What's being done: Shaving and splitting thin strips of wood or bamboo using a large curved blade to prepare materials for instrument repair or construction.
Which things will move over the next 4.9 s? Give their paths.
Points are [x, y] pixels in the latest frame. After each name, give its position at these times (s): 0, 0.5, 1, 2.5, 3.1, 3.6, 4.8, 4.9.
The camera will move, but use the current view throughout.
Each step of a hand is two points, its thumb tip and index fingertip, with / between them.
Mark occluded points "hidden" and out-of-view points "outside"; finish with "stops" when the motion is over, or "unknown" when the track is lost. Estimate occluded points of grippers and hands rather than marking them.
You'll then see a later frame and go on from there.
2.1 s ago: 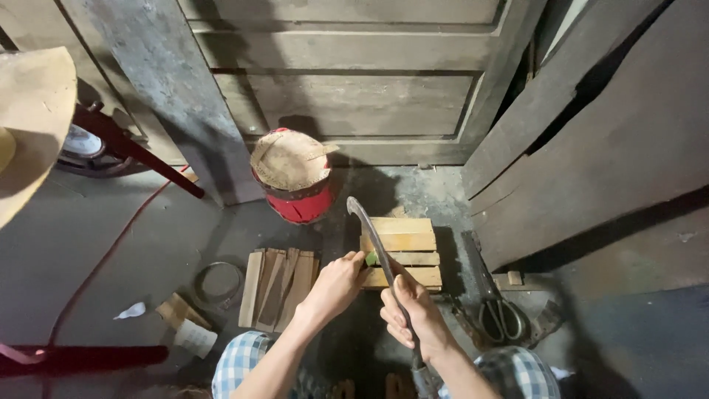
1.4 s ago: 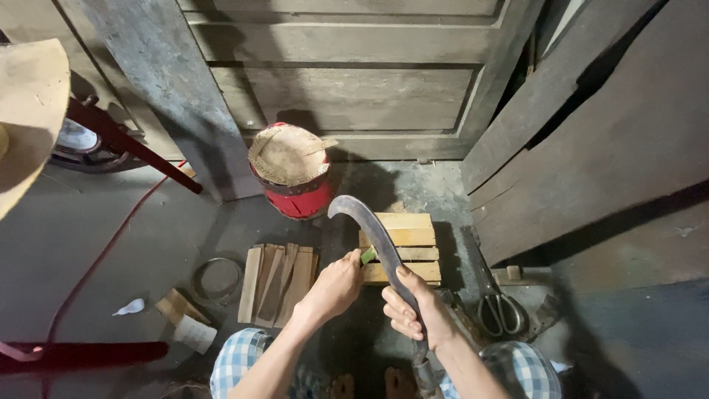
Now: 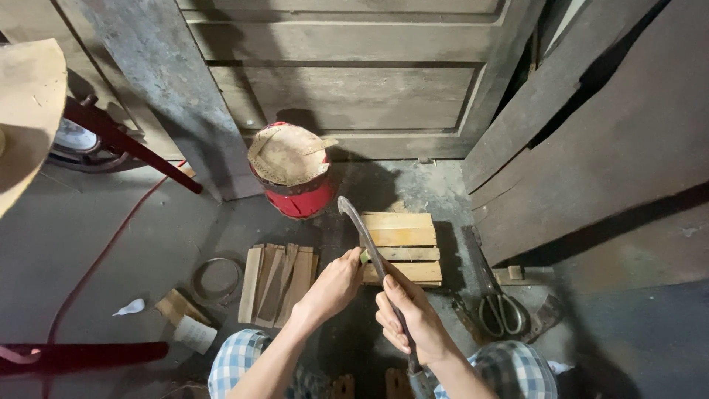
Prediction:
large curved billhook knife: [387, 285] [388, 285] [388, 285] [402, 285] [412, 290] [390, 287] [410, 283] [404, 285]
left hand: [361, 267]/[359, 272] [364, 266]/[359, 272] [365, 265]/[362, 272] [371, 268]/[364, 272] [367, 270]/[359, 274] [364, 272]/[359, 275] [362, 272]/[365, 254] [360, 256]/[349, 267]
right hand: [386, 282]/[366, 254] [386, 282]/[365, 259] [387, 280]/[366, 258] [400, 285]/[383, 265] [414, 266]/[397, 293] [387, 289]/[368, 264] [395, 290]/[387, 260] [388, 292]/[380, 277]

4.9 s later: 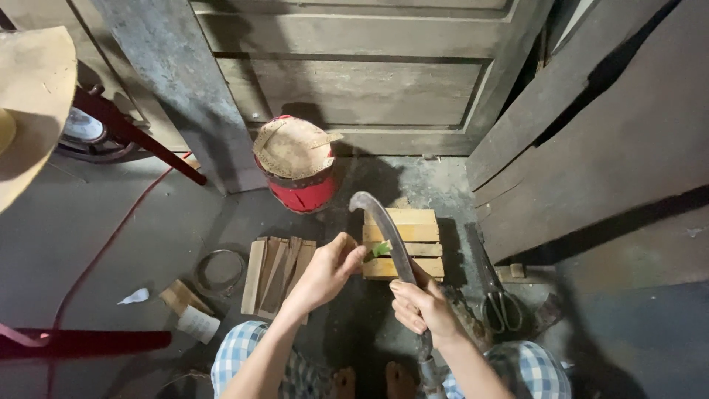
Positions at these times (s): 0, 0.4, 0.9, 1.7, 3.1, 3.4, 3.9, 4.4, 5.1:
large curved billhook knife: [408, 279] [387, 282] [385, 285] [398, 280] [372, 283] [397, 271] [441, 265] [435, 259] [481, 253]
thin green and yellow bamboo strip: [379, 250] [362, 258] [364, 267] [354, 256] [297, 276] [315, 270] [338, 265] [346, 260] [432, 230]
left hand: [364, 249]/[353, 260] [369, 248]/[350, 269] [360, 247]/[357, 267] [337, 259]/[330, 260] [277, 281]/[275, 273] [283, 273]/[283, 269] [276, 265]/[280, 259] [339, 244]/[341, 238] [420, 222]/[421, 220]
right hand: [391, 285]/[383, 271] [373, 285]/[399, 309] [369, 286]/[358, 274] [383, 278]/[372, 272] [356, 267]/[378, 286] [383, 252]/[403, 275] [434, 238]/[449, 270] [425, 244]/[443, 278] [470, 257]/[459, 226]

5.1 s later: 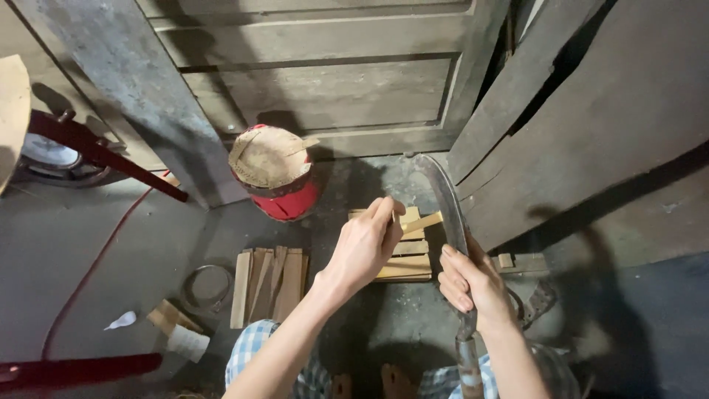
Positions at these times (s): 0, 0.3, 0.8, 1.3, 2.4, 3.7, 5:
large curved billhook knife: [458, 246] [457, 246] [420, 269] [396, 286] [415, 283] [390, 288] [390, 292]
thin green and yellow bamboo strip: [408, 227] [405, 226] [400, 232] [385, 230] [394, 237] [378, 228] [381, 228]
left hand: [395, 220]/[396, 218] [389, 221]/[393, 216] [378, 223]/[387, 217] [357, 217]/[363, 208] [349, 232]/[357, 253] [371, 223]/[368, 231] [370, 230]/[370, 226]
right hand: [447, 251]/[435, 221] [446, 250]/[435, 237] [413, 252]/[410, 235] [378, 269]/[377, 243] [405, 266]/[402, 244] [372, 272]/[374, 246] [373, 267]/[369, 250]

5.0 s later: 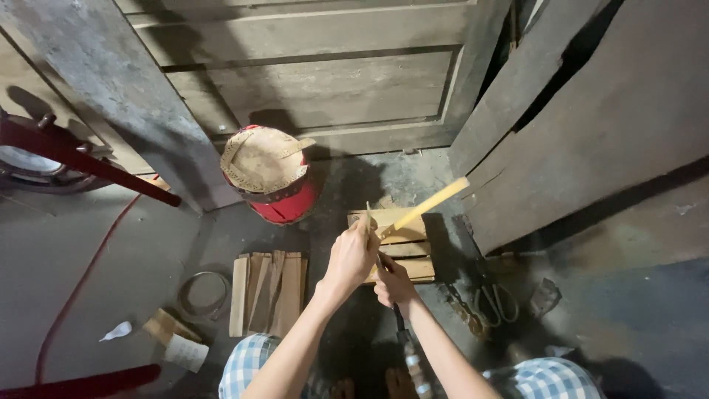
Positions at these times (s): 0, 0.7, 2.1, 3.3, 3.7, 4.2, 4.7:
large curved billhook knife: [393, 297] [396, 288] [416, 283] [436, 285] stops
thin green and yellow bamboo strip: [383, 234] [383, 239] [381, 245] [379, 247] stops
left hand: [372, 236]/[372, 231] [356, 244]/[353, 237] [336, 236]/[344, 235] [310, 242]/[317, 242] [308, 244]/[314, 244] [302, 248]/[307, 247] [295, 251]/[301, 251]
right hand: [375, 272]/[370, 254] [377, 273]/[374, 251] [401, 264]/[398, 254] [421, 267]/[435, 277] stops

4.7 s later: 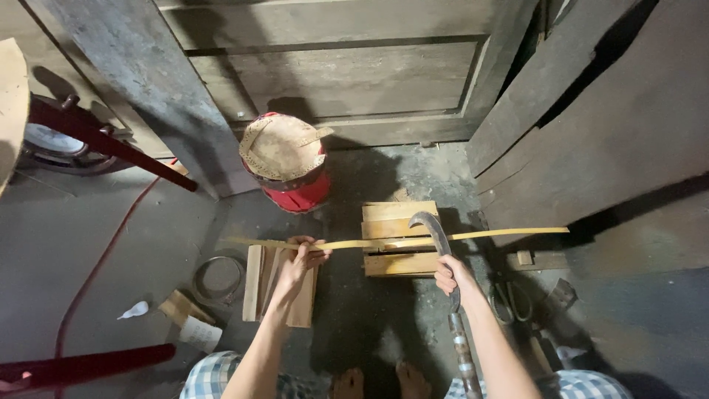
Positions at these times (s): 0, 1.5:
large curved billhook knife: [452, 278] [383, 318]
thin green and yellow bamboo strip: [390, 243] [373, 234]
left hand: [308, 242]/[314, 242] [391, 251]/[372, 218]
right hand: [435, 258]/[452, 272] [357, 295]/[357, 266]

